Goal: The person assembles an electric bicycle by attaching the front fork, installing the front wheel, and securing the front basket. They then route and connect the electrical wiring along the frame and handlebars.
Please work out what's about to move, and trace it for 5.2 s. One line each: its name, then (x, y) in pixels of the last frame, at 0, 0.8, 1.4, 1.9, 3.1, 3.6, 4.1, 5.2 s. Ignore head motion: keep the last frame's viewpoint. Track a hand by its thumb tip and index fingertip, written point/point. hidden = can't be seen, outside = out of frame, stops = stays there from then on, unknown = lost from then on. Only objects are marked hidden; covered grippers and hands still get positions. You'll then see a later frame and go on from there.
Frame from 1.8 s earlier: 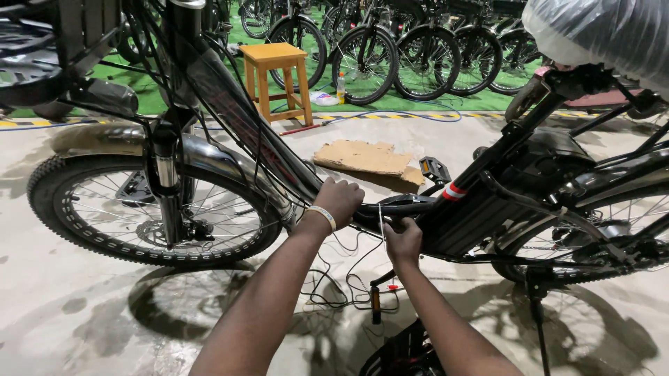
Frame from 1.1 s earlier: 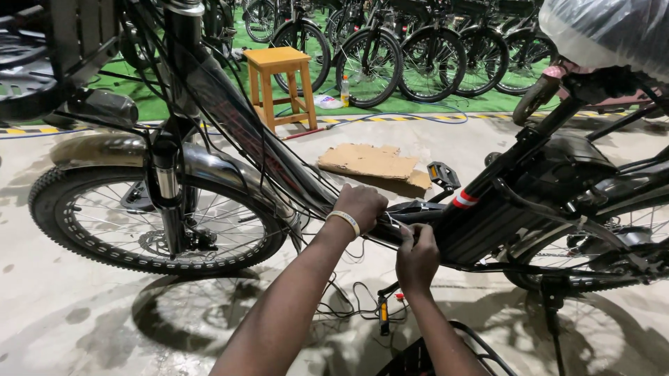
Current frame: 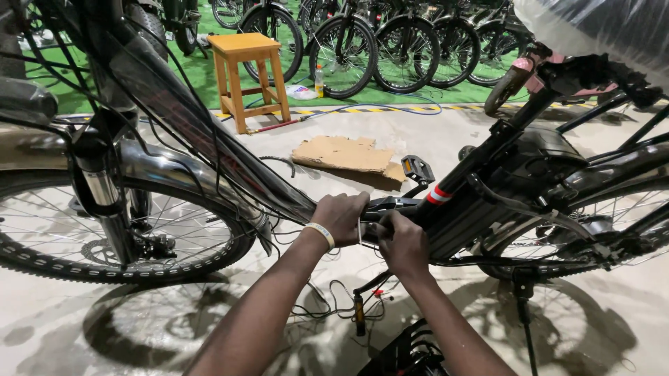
white zip tie: (360, 230) (364, 222) (362, 209) (362, 212) (363, 220) (358, 222) (354, 224) (347, 233)
left hand: (359, 226)/(362, 208) (346, 207)/(344, 208) (344, 207)/(349, 205) (335, 212)/(342, 208) (361, 220)/(360, 204) (363, 226)/(366, 200) (357, 222)/(365, 201) (337, 226)/(349, 214)
right hand: (379, 228)/(382, 226) (369, 210)/(368, 205) (369, 204)/(369, 203) (367, 205)/(369, 203) (376, 227)/(371, 203) (373, 232)/(371, 214) (377, 226)/(369, 207) (374, 216)/(374, 207)

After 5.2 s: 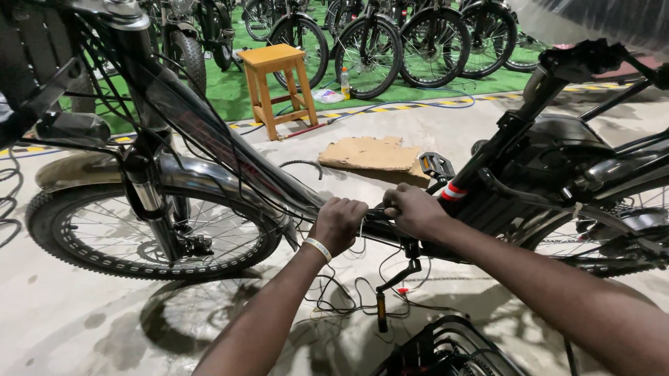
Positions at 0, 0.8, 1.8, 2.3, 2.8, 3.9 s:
left hand: (351, 222)/(362, 211) (352, 220)/(356, 219) (358, 215)/(354, 216) (354, 221)/(344, 221) (351, 209)/(353, 206) (358, 223)/(362, 210)
right hand: (386, 211)/(386, 203) (369, 219)/(369, 212) (373, 225)/(382, 208) (367, 208)/(368, 210) (364, 209)/(363, 209) (363, 214)/(372, 204)

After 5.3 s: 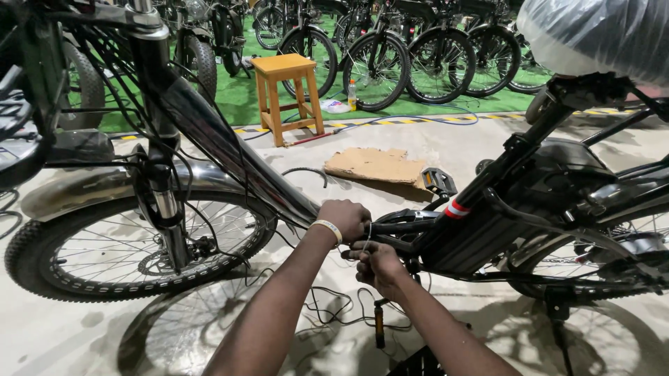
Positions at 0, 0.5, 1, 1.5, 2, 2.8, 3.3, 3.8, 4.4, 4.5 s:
left hand: (365, 224)/(367, 224) (366, 223)/(377, 214) (360, 232)/(375, 227) (361, 232)/(371, 227) (390, 227)/(392, 221) (444, 196)/(453, 176) (443, 213)/(447, 205) (439, 243)/(430, 224) (435, 237)/(432, 225) (436, 237)/(435, 226)
right hand: (363, 256)/(354, 245) (373, 262)/(359, 248) (374, 262)/(362, 252) (371, 269)/(361, 250) (386, 250)/(381, 258) (433, 231)/(427, 238) (442, 217)/(450, 219) (451, 269)/(457, 265) outside outside

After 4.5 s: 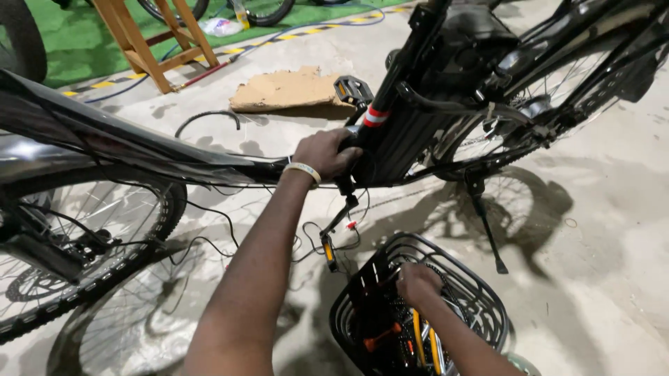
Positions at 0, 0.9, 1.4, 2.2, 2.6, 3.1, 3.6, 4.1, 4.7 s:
white zip tie: hidden (371, 179) (358, 201) (335, 173) (329, 171) (345, 178) (339, 154) (330, 117) (350, 131)
left hand: (356, 150)/(353, 139) (343, 161)/(344, 146) (342, 158)/(348, 130) (336, 134)/(350, 134) (333, 137)/(349, 135) (331, 133)/(340, 131) (336, 130)/(336, 128) (333, 128)/(335, 125) (342, 126)/(346, 123)
right hand: (405, 275)/(408, 278) (404, 214)/(406, 211) (377, 230)/(378, 223) (332, 183)/(331, 178) (332, 185)/(331, 182) (347, 211)/(348, 205) (337, 166)/(337, 163) (347, 155)/(345, 154) (353, 136)/(353, 132)

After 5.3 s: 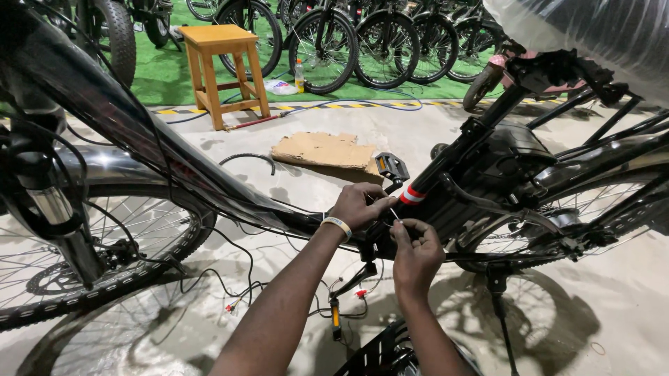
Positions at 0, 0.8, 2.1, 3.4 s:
white zip tie: (395, 214) (394, 217) (390, 215) (383, 222)
right hand: (396, 223)/(402, 222) (396, 226)/(401, 224) (387, 220)/(392, 216) (382, 230)/(394, 231)

